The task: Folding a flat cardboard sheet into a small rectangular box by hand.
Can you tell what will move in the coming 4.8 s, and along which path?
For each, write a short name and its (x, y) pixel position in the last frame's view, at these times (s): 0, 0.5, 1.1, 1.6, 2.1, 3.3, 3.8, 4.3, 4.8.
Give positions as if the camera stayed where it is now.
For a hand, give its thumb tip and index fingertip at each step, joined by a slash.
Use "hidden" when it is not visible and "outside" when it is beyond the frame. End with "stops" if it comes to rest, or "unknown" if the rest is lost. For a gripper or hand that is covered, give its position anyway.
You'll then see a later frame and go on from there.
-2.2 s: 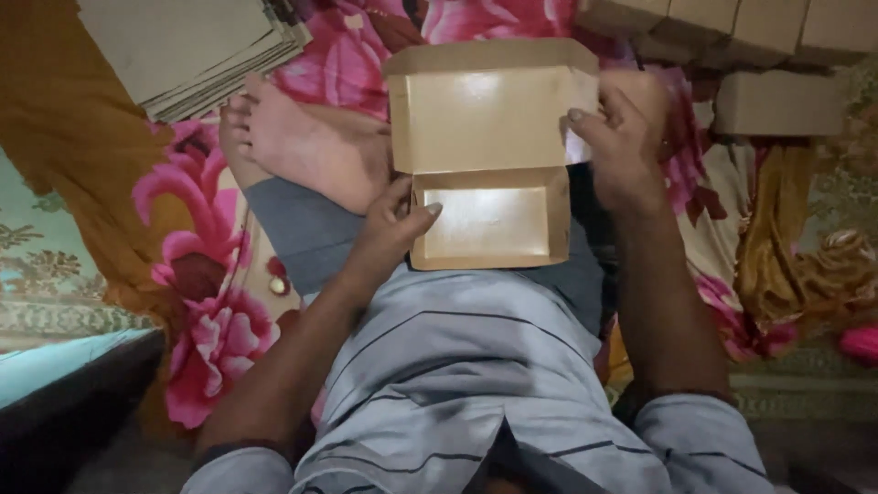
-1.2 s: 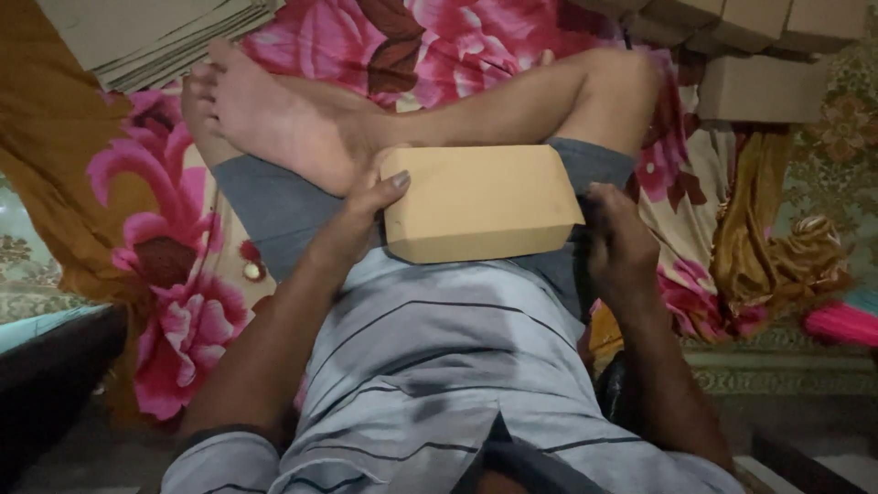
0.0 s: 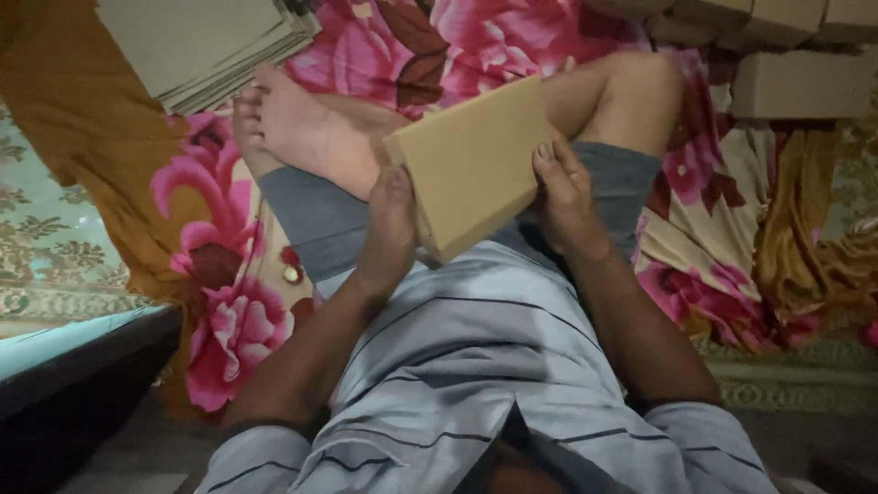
brown cardboard box with hinged lid: (469, 165) (512, 147) (508, 193) (473, 149) (491, 209) (500, 214) (500, 219) (497, 220) (493, 215)
left hand: (401, 159)/(427, 150) (339, 132)/(360, 101) (456, 168)/(457, 131) (426, 175)/(403, 132) (431, 196)/(413, 148) (415, 198)/(420, 150) (422, 205)/(432, 165) (426, 212)/(439, 173) (419, 221)/(419, 159)
right hand: (540, 146)/(537, 115) (561, 93)/(555, 52) (461, 149)/(418, 102) (539, 138)/(584, 72) (567, 204)/(581, 156) (601, 203)/(613, 158) (593, 206)/(595, 162) stops

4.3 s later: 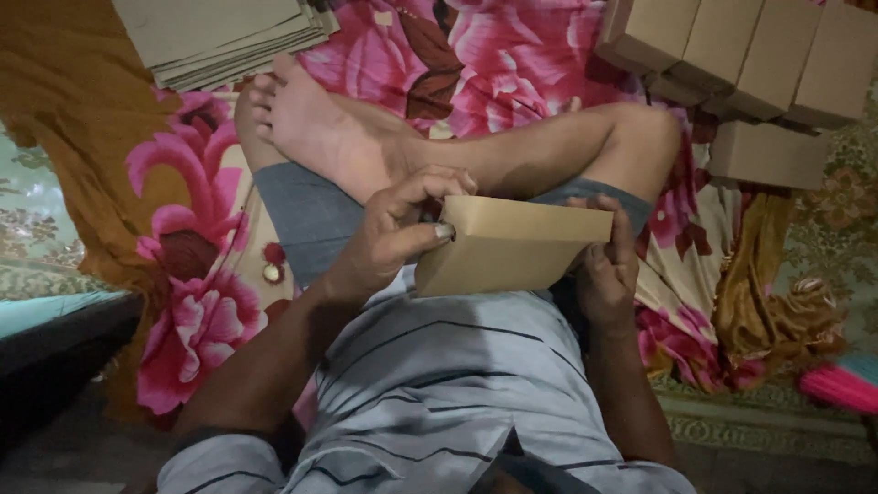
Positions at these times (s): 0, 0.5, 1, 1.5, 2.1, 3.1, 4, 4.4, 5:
left hand: (453, 230)/(468, 193) (443, 238)/(449, 176) (428, 197)/(449, 182) (437, 210)/(431, 172) (424, 194)/(447, 178) (441, 207)/(447, 201) (427, 199)/(453, 197) (446, 210)/(442, 187) (421, 182)/(429, 185)
right hand: (596, 247)/(608, 200) (599, 247)/(606, 201) (596, 247)/(603, 204) (596, 244)/(602, 203) (591, 241)/(594, 198) (589, 238)/(592, 197) (590, 238)/(600, 197) (569, 237)/(575, 209) (555, 271)/(583, 216)

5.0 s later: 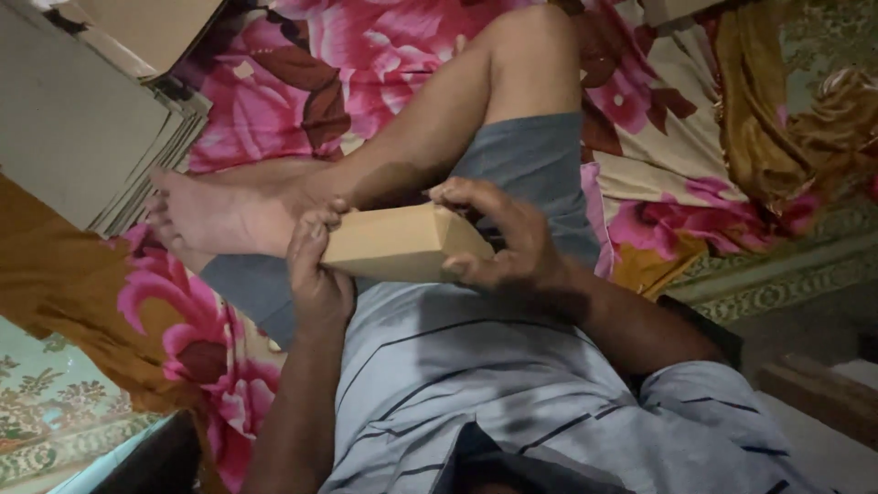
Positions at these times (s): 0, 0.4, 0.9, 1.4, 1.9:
left hand: (317, 223)/(329, 221) (330, 215)/(346, 207) (332, 217)/(349, 197) (339, 219)/(359, 210) (341, 217)/(360, 209)
right hand: (443, 266)/(447, 196) (461, 253)/(452, 211) (480, 176)/(457, 164) (484, 181)/(457, 181) (482, 171)/(467, 171)

